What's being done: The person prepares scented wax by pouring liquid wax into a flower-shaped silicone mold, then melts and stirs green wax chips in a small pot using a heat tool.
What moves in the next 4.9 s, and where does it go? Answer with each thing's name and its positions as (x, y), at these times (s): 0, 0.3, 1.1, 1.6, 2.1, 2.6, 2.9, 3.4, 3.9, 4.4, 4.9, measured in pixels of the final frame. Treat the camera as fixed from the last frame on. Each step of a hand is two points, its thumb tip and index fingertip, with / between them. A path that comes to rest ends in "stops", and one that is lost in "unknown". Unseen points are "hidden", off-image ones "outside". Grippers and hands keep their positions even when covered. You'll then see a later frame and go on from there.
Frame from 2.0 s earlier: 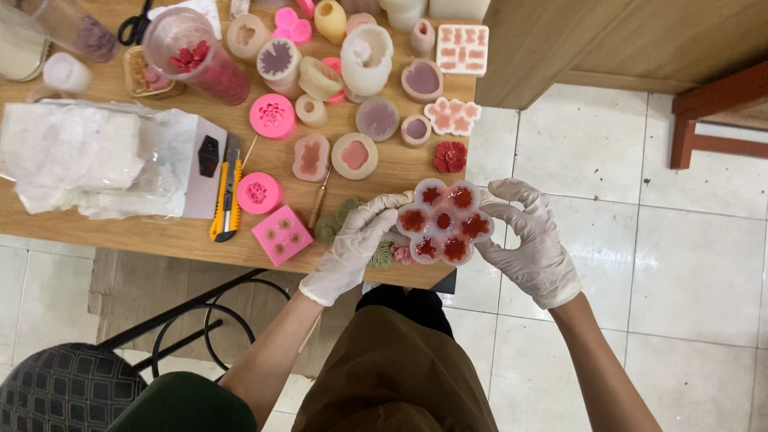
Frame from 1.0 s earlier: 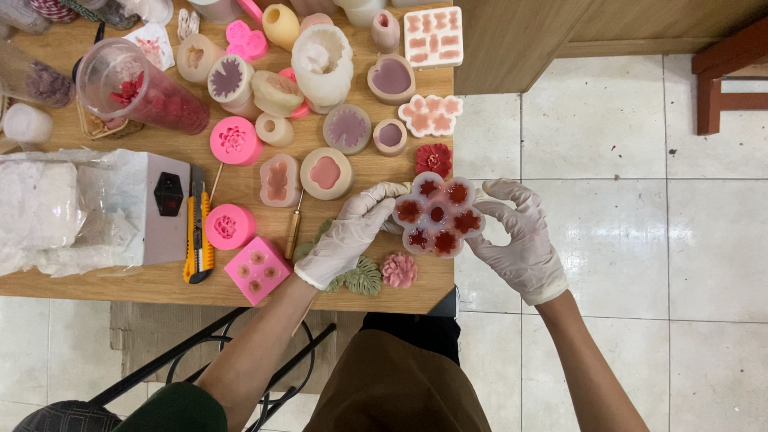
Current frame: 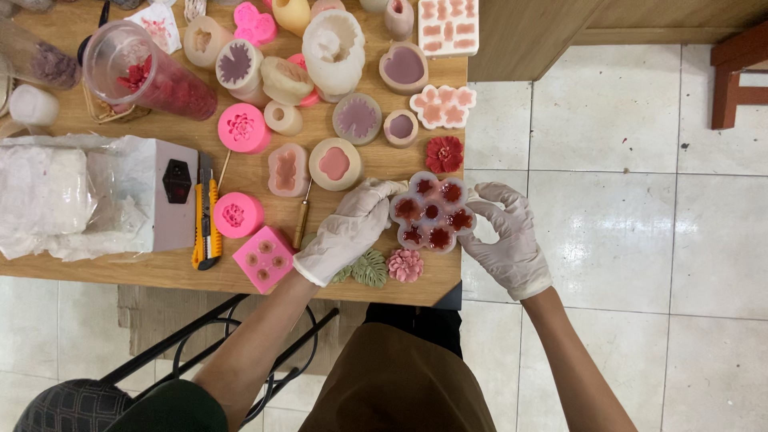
translucent flower-shaped seven-cavity mold: (432, 212) (434, 208) (421, 202) (417, 195) (412, 215) stops
left hand: (385, 202)/(405, 192) (376, 207)/(387, 175) (373, 216)/(374, 186) (365, 229)/(363, 194) (304, 274)/(300, 240) (221, 385)/(225, 344) (254, 404)/(256, 366) (278, 364)/(282, 329) (110, 358)/(126, 326) outside outside
right hand: (460, 236)/(465, 211) (460, 234)/(475, 199) (447, 226)/(455, 205) (447, 216)/(453, 191) (502, 244)/(502, 225) (485, 268)/(474, 265) (471, 273)/(462, 281) (490, 284)/(478, 286) (395, 272)/(391, 265) (232, 266)/(236, 254) (119, 205)/(123, 193)

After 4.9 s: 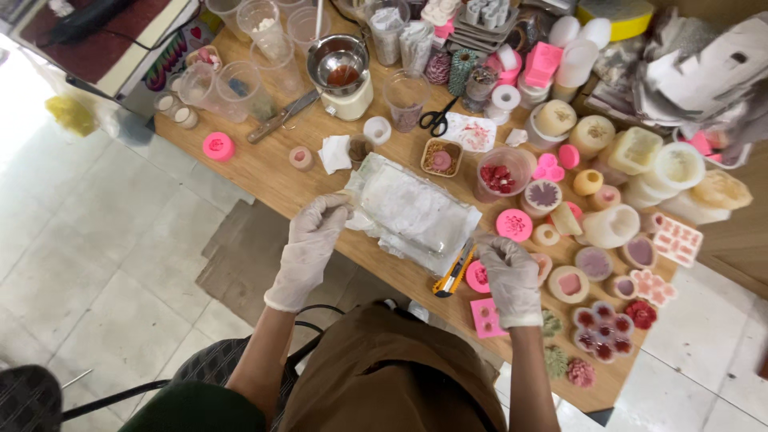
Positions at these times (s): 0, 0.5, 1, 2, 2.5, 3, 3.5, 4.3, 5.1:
left hand: (345, 212)/(350, 199) (380, 203)/(374, 195) (377, 220)/(367, 206) (354, 109)/(354, 107) (403, 69)/(398, 77) (283, 94)/(275, 69) (293, 120)/(277, 89) (286, 115)/(295, 94) (284, 125)/(274, 88)
right hand: (483, 248)/(479, 238) (490, 226)/(487, 219) (445, 220)/(451, 204) (494, 170)/(500, 164) (422, 103)/(431, 109) (388, 69)/(395, 61) (352, 50)/(366, 42) (346, 52)/(357, 54) (355, 55)/(368, 61)

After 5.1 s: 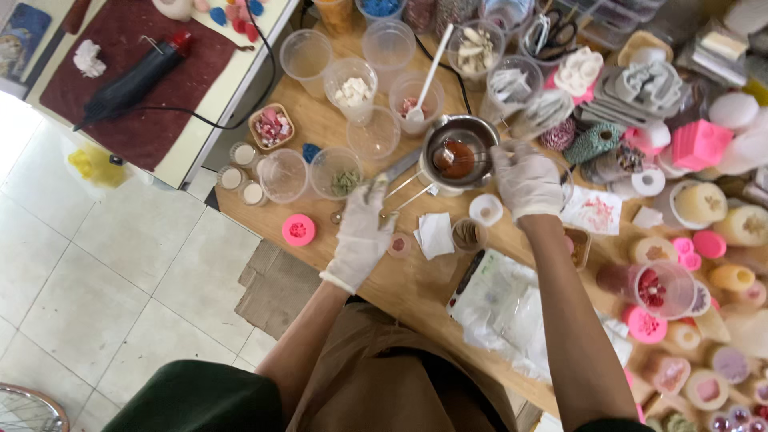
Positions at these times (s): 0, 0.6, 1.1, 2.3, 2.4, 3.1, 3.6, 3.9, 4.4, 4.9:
small round beige mold with pink wax: (398, 245) (402, 250) (545, 319) (730, 389) stops
cream oval silicone mold: (710, 324) (710, 324) (710, 324) (710, 324) (720, 315) (734, 265) outside stops
pale yellow squarish silicone mold: outside outside outside outside outside outside outside outside (742, 248) outside
left hand: (393, 220)/(382, 178) (404, 265)/(405, 231) (541, 348)/(568, 309) (721, 374)/(748, 338) (725, 372)/(752, 338) (695, 354)/(713, 322) (696, 349)/(719, 318) (724, 358)/(748, 330) (734, 363)/(755, 334) (726, 363)/(750, 336)
right hand: (496, 150)/(504, 151) (598, 296)/(592, 292) (541, 362)/(589, 327) (752, 354)/outside (746, 346)/(766, 337) (733, 292)/(728, 275) outside outside (717, 261)/(722, 238) outside

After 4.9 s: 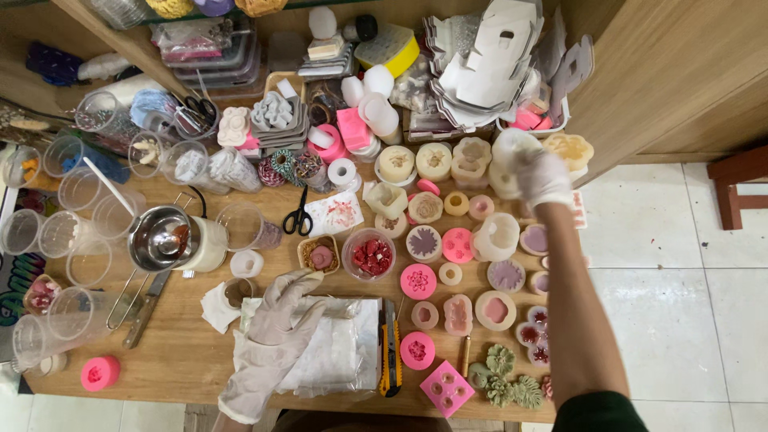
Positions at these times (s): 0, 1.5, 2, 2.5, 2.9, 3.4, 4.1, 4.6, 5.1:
wide white round silicone mold: (514, 150) (420, 172) stops
beige blocky silicone mold: (470, 160) (473, 145) (420, 142) (425, 137) stops
round white four-hole mold: hidden hidden (507, 162) (510, 161) (529, 160) (459, 219) (346, 299) (324, 307) (330, 311)
left hand: (323, 308)/(318, 279) (315, 311)/(310, 282) (324, 310)/(321, 282) (327, 311)/(324, 283) (324, 313)/(322, 283) (335, 264)/(367, 245) (316, 297)/(330, 253) (279, 311)/(300, 261) (289, 323)/(306, 263)
right hand: (517, 156)/(522, 159) (483, 154)/(484, 149) (431, 157)/(422, 140) (503, 183)/(516, 165) (543, 164)/(547, 167) (477, 241)/(486, 232) (391, 275)/(378, 268) (375, 285)/(365, 272) (374, 299)/(368, 271)

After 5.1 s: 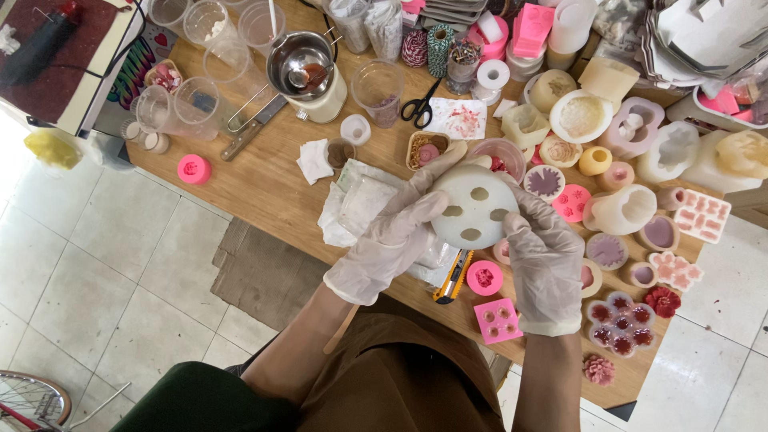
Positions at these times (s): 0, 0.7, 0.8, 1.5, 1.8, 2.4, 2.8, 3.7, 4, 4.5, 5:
round white four-hole mold: (473, 208) (461, 212) (427, 214) (386, 225) stops
small steel melting pot with wire handle: (301, 65) (301, 65) (301, 65) (301, 65) (301, 65) (306, 77) (296, 75) (405, 165) (410, 174) (411, 183) (411, 184)
small metal spoon: (305, 74) (305, 74) (305, 74) (305, 74) (305, 74) (305, 74) (288, 78) (396, 173) (410, 180) (428, 186) (432, 194)
left hand: (440, 200)/(458, 151) (431, 213)/(443, 163) (410, 214)/(417, 179) (364, 205)/(358, 177) (298, 169)/(299, 150) (276, 132)/(266, 103) (262, 132)/(250, 136) (334, 210)/(328, 187) (336, 215)/(323, 201) stops
right hand: (507, 218)/(509, 188) (501, 212)/(506, 203) (460, 214)/(466, 211) (425, 211)/(434, 206) (424, 204)/(430, 198) (364, 216)/(377, 210) (369, 218)/(387, 217) (423, 201)/(435, 197) (446, 211)/(440, 227) (448, 221)/(441, 219) (447, 223)/(442, 221)

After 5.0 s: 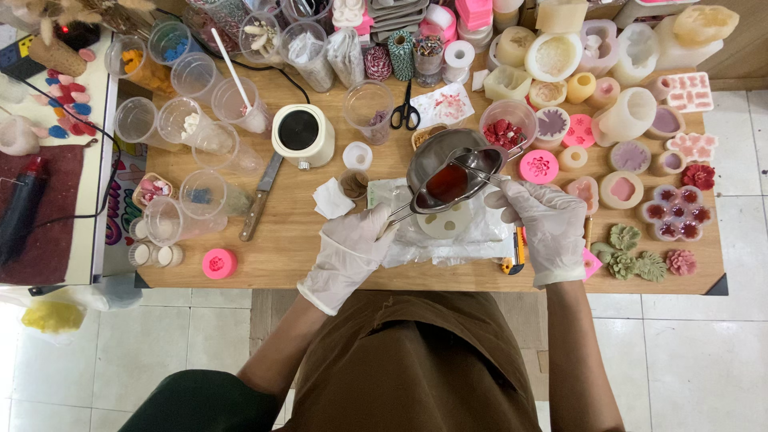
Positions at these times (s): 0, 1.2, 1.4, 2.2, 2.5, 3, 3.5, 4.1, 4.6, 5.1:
small steel melting pot with wire handle: (452, 172) (454, 172) (454, 174) (454, 174) (454, 174) (454, 173) (453, 174) (452, 173) (448, 169) (423, 153)
small metal spoon: (476, 172) (480, 172) (481, 173) (481, 171) (480, 170) (482, 169) (481, 169) (480, 169) (469, 165) (453, 158)
left hand: (394, 227)/(384, 218) (394, 226)/(383, 218) (395, 228)/(383, 222) (394, 229)/(384, 221) (394, 228)/(381, 223) (395, 228)/(382, 223) (395, 229)/(382, 222) (393, 228)/(383, 219) (396, 227)/(381, 224) (380, 221)/(352, 223)

